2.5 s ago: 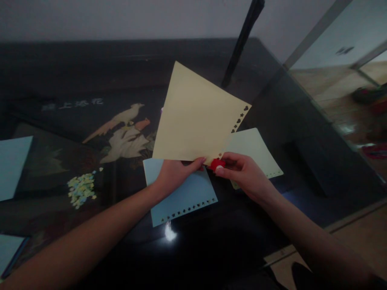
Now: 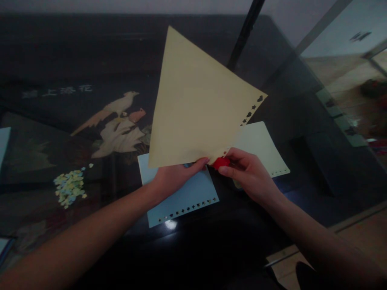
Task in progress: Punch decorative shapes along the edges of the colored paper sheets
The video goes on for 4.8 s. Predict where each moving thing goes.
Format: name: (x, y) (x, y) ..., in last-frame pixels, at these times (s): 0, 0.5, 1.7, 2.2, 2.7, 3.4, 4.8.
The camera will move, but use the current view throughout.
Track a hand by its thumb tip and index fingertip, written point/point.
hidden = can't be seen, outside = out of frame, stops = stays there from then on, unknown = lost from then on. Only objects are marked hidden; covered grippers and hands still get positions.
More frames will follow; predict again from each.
yellow paper sheet: (198, 108) (196, 107) (188, 98) (187, 98) (183, 98) (151, 72) (219, 136)
red craft punch: (222, 164) (221, 163) (230, 169) (235, 161) (238, 156) (238, 120) hidden
left hand: (206, 159)/(203, 167) (203, 155)/(200, 168) (199, 145)/(203, 154) (198, 145)/(203, 155) (193, 137)/(200, 153) (182, 126)/(187, 139) (204, 162)/(201, 172)
right hand: (217, 169)/(217, 163) (217, 171)/(215, 157) (224, 174)/(218, 144) (228, 165)/(221, 150) (231, 160)/(224, 150) (232, 128)/(230, 117) (246, 124)/(237, 118)

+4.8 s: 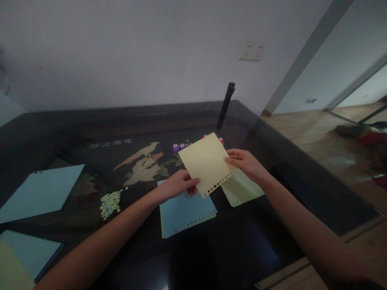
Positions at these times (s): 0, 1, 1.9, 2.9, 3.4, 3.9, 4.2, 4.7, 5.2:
yellow paper sheet: (207, 163) (230, 170) (243, 176) (241, 177) (234, 182) stops
blue paper sheet with punched edge: (186, 205) (186, 205) (186, 205) (186, 205) (186, 205) (186, 198) (187, 198) (186, 198) (182, 186)
left hand: (202, 181)/(200, 189) (200, 158)/(200, 156) (217, 166)/(217, 165) (217, 165)/(217, 164) (204, 157)/(204, 158) (166, 191)/(163, 182) (169, 195)/(166, 180) (167, 192)/(166, 179) (161, 174)/(159, 172)
right hand: (225, 158)/(221, 155) (245, 166)/(240, 160) (255, 178)/(252, 168) (256, 179)/(252, 171) (250, 172)/(247, 169) (198, 177)/(196, 169) (197, 181)/(196, 170) (198, 178)/(199, 174) (194, 174)/(194, 171)

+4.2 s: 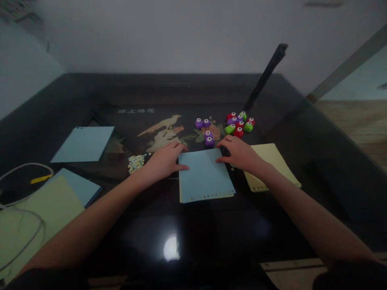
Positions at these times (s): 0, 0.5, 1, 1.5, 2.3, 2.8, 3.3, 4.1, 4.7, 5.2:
blue paper sheet with punched edge: (205, 174) (205, 173) (204, 161) (210, 146) (215, 150) (237, 168) (262, 151) (264, 146) (272, 141) (286, 133)
purple craft punch: (209, 142) (209, 142) (209, 142) (209, 142) (209, 142) (209, 142) (209, 142) (209, 140) (209, 137) (225, 152)
left hand: (187, 168)/(186, 153) (186, 165)/(187, 152) (183, 145)/(181, 143) (190, 155)/(191, 157) (195, 157)/(198, 160) (208, 177)/(203, 182) (205, 146)/(207, 147) (213, 145)/(210, 139) (213, 137)/(216, 131) (231, 151)/(231, 141)
right hand: (217, 160)/(217, 149) (219, 157)/(220, 153) (218, 151)/(218, 149) (224, 148)/(221, 147) (224, 156)/(222, 152) (243, 173)/(243, 176) (264, 160)/(262, 161) (265, 156)/(263, 154) (268, 155)/(271, 152) (278, 151)/(282, 151)

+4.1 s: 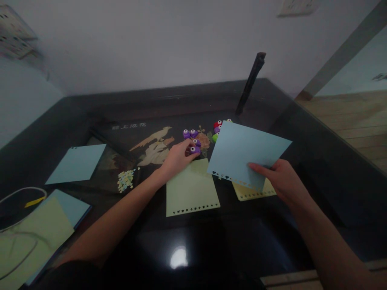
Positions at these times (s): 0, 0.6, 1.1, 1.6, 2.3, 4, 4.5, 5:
blue paper sheet with punched edge: (246, 153) (253, 148) (265, 139) (265, 143) (265, 147) (259, 150) stops
purple craft punch: (195, 151) (191, 149) (209, 162) (214, 166) stops
left hand: (199, 155)/(196, 149) (195, 149)/(198, 143) (214, 161)/(215, 151) (220, 172)/(217, 164) (220, 172)/(217, 164) (220, 169)/(219, 165) stops
right hand: (248, 164)/(248, 161) (251, 162)/(254, 159) (260, 157)/(264, 157) (256, 162)/(259, 161) (256, 161)/(259, 162) (254, 162)/(265, 171) (254, 162)/(260, 166) (254, 162)/(260, 165)

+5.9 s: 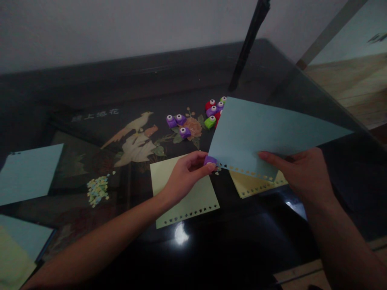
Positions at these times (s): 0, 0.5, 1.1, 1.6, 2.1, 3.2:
blue paper sheet with punched edge: (267, 138) (269, 136) (271, 137) (269, 137) (279, 129) (286, 125)
left hand: (218, 166)/(214, 161) (217, 166)/(214, 162) (218, 168)/(215, 164) (220, 168)/(216, 164) (220, 173)/(217, 159) (205, 172)/(218, 160)
right hand: (259, 154)/(265, 155) (259, 157)/(266, 161) (261, 157)/(266, 156) (260, 157)/(268, 161) (266, 151)/(273, 150) (271, 150)/(280, 153)

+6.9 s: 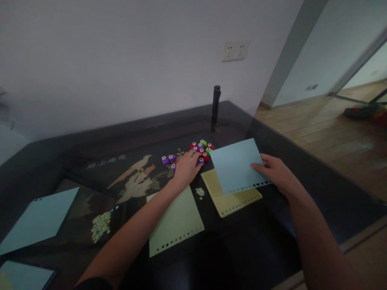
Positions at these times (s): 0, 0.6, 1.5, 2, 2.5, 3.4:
blue paper sheet with punched edge: (239, 165) (229, 176) (229, 185) stops
left hand: (202, 162)/(203, 156) (205, 168)/(206, 166) (203, 174)/(206, 173) (203, 175)/(206, 173) (203, 175)/(205, 175) (160, 213)/(156, 189)
right hand: (251, 165)/(249, 162) (243, 177)/(241, 173) (242, 182)/(239, 171) (242, 184)/(242, 176) (243, 182)/(240, 176) (187, 198)/(181, 180)

